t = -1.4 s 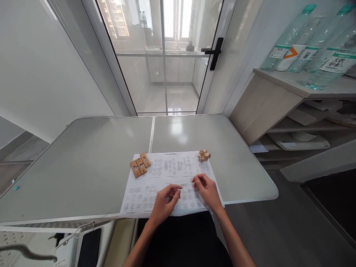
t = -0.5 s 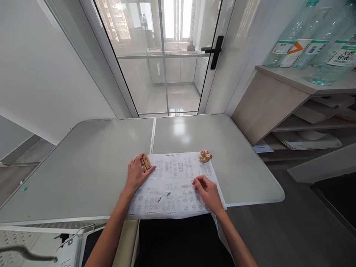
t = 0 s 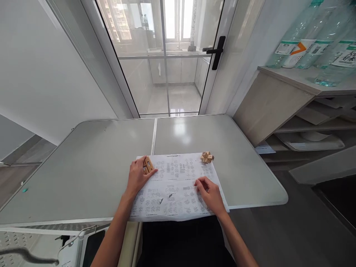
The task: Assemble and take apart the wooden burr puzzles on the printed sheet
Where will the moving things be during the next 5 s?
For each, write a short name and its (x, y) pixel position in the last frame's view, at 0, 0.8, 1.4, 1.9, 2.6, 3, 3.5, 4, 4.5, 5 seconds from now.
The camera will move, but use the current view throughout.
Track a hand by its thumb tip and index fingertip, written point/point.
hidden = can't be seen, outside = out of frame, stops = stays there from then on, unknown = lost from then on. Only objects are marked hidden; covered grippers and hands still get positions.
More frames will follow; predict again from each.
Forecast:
flat wooden piece with closed slot: (150, 164) (181, 184) (185, 186) (184, 186) (187, 184) (189, 182) (190, 183) (189, 186) stops
flat notched wooden piece: (146, 168) (177, 187) (177, 187) (177, 187) (179, 184) (180, 188) stops
left hand: (156, 169)/(147, 156) (187, 196)/(183, 172) (176, 199)/(171, 179) (168, 195)/(164, 186) (179, 190)/(176, 190) (177, 187)/(177, 194) (173, 184)/(173, 192) stops
right hand: (197, 180)/(196, 186) (197, 180)/(196, 186) (185, 197)/(186, 175) (184, 196)/(186, 176) (185, 194)/(188, 175) (187, 193)/(190, 173) (190, 195)/(192, 173) (190, 200)/(190, 175) (190, 202)/(188, 177) (188, 202)/(188, 177)

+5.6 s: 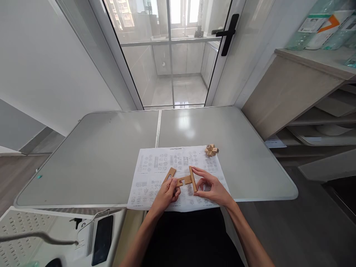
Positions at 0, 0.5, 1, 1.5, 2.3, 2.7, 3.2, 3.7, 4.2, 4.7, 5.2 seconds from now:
flat wooden piece with closed slot: (193, 179) (194, 180) (194, 181) (193, 181) (192, 184) (192, 184) (194, 180) (196, 177) (208, 187) (205, 177) (203, 179)
flat notched wooden piece: (184, 181) (186, 182) (186, 182) (187, 181) (189, 183) (189, 184) (190, 181) (192, 179) (204, 182) (201, 173) (196, 173)
flat notched wooden piece: (170, 175) (170, 175) (170, 175) (170, 175) (170, 175) (170, 175) (170, 176) (170, 177) (181, 178) (188, 182) (202, 180)
left hand: (179, 178)/(177, 188) (182, 180)/(186, 184) (180, 178)/(184, 181) (182, 179)/(186, 182) (184, 181)/(189, 184) (184, 180)/(190, 185) (173, 181)/(171, 178) (169, 181)/(168, 184) (179, 182)/(181, 189) (187, 185)/(192, 186) (197, 181)/(201, 187)
right hand: (194, 194)/(191, 170) (196, 196)/(190, 174) (194, 196)/(191, 171) (193, 197)/(191, 172) (194, 200)/(189, 173) (192, 200)/(189, 172) (194, 196)/(191, 170) (196, 191)/(193, 168) (205, 177)/(206, 177) (208, 171)/(205, 168) (206, 172)/(203, 169)

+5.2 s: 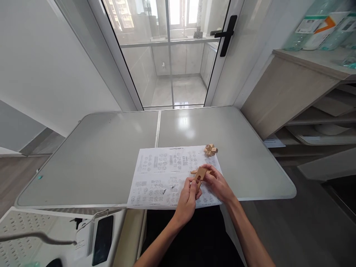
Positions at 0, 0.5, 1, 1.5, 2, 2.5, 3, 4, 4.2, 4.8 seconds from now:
flat wooden piece with closed slot: (202, 179) (201, 176) (201, 185) (194, 192) (194, 195) (180, 192) (176, 192) (204, 176) (218, 170) (215, 166)
flat notched wooden piece: (195, 173) (195, 177) (195, 183) (181, 191) (182, 198) (172, 197) (168, 196) (204, 176) (218, 170) (215, 166)
flat notched wooden piece: (199, 178) (190, 182) (189, 186) (186, 194) (188, 198) (175, 194) (171, 196) (203, 177) (217, 171) (215, 167)
left hand: (196, 180)/(201, 186) (188, 182)/(192, 190) (185, 187)/(192, 202) (180, 199)/(178, 189) (187, 212)/(184, 189) (168, 203)/(174, 195) (165, 201)/(169, 195) (148, 188)/(145, 177) (140, 183)/(136, 174) (139, 180)/(133, 169)
right hand: (205, 172)/(202, 168) (200, 180)/(200, 172) (197, 187)/(198, 179) (191, 193)/(191, 184) (193, 196)/(187, 189) (175, 204)/(176, 191) (177, 199)/(177, 214) (206, 180)/(212, 195) (218, 173)/(222, 184) (217, 167)/(221, 176)

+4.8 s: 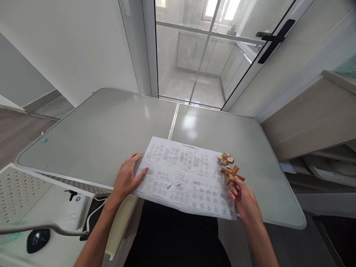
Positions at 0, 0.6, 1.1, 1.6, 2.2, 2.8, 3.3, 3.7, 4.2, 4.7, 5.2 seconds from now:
flat wooden piece with closed slot: (231, 174) (223, 173) stops
flat notched wooden piece: (231, 174) (223, 172) stops
flat notched wooden piece: (232, 175) (224, 173) (225, 170) stops
right hand: (234, 176)/(234, 186) (226, 175)/(229, 188) (217, 185)/(220, 199) (220, 184)/(222, 197) (217, 183)/(219, 192) stops

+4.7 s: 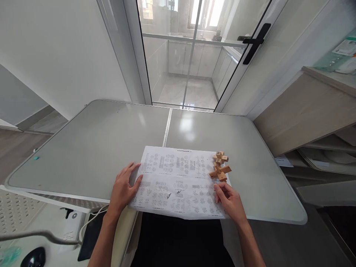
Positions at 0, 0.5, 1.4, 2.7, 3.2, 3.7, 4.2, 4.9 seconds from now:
pale notched wooden block: (220, 158) (220, 158) (220, 158) (180, 200) (175, 202) (174, 202) (175, 208) (175, 215)
pale notched wooden block: hidden hidden hidden (178, 197) (176, 198) (175, 197) (175, 204) (174, 211)
pale notched wooden block: hidden hidden hidden (175, 201) (171, 200) (170, 199) (169, 206) (167, 217)
left hand: (141, 176)/(140, 165) (142, 176)/(140, 165) (141, 176)/(140, 165) (184, 216)/(176, 182) (178, 218)/(173, 192) (176, 217)/(172, 195) (178, 225)/(172, 199) (168, 230)/(176, 214)
right hand: (215, 186)/(216, 195) (215, 185)/(217, 195) (241, 175)/(241, 185) (186, 197)/(185, 198) (182, 201)/(179, 200) (180, 200)/(179, 202) (182, 207)/(179, 207) (177, 234)/(170, 203)

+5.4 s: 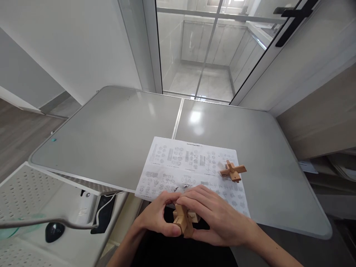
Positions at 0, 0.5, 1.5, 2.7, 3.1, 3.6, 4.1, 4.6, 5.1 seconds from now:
pale notched wooden block: (186, 222) (182, 216) (197, 220) (192, 182) (192, 182) (192, 182) (193, 182) (195, 183) (188, 177)
pale notched wooden block: (187, 216) (188, 212) (183, 210) (181, 193) (188, 194) (200, 193) (199, 183) (199, 184) (193, 177)
pale notched wooden block: (179, 220) (177, 216) (178, 219) (184, 204) (181, 194) (184, 186) (187, 185) (190, 185) (181, 179)
left hand: (183, 238)/(191, 215) (178, 228)/(185, 215) (178, 229)/(187, 213) (183, 212)/(180, 187) (180, 203)/(181, 184) (184, 196)/(186, 175) (194, 198)/(197, 171) (197, 194)/(203, 173) (192, 186)/(192, 167)
right hand: (185, 231)/(175, 209) (195, 219)/(189, 206) (198, 229)/(190, 198) (192, 195)/(186, 189) (198, 195)/(195, 198) (210, 188)/(207, 192) (207, 189)/(204, 181) (211, 188)/(207, 185) (211, 189)/(207, 186)

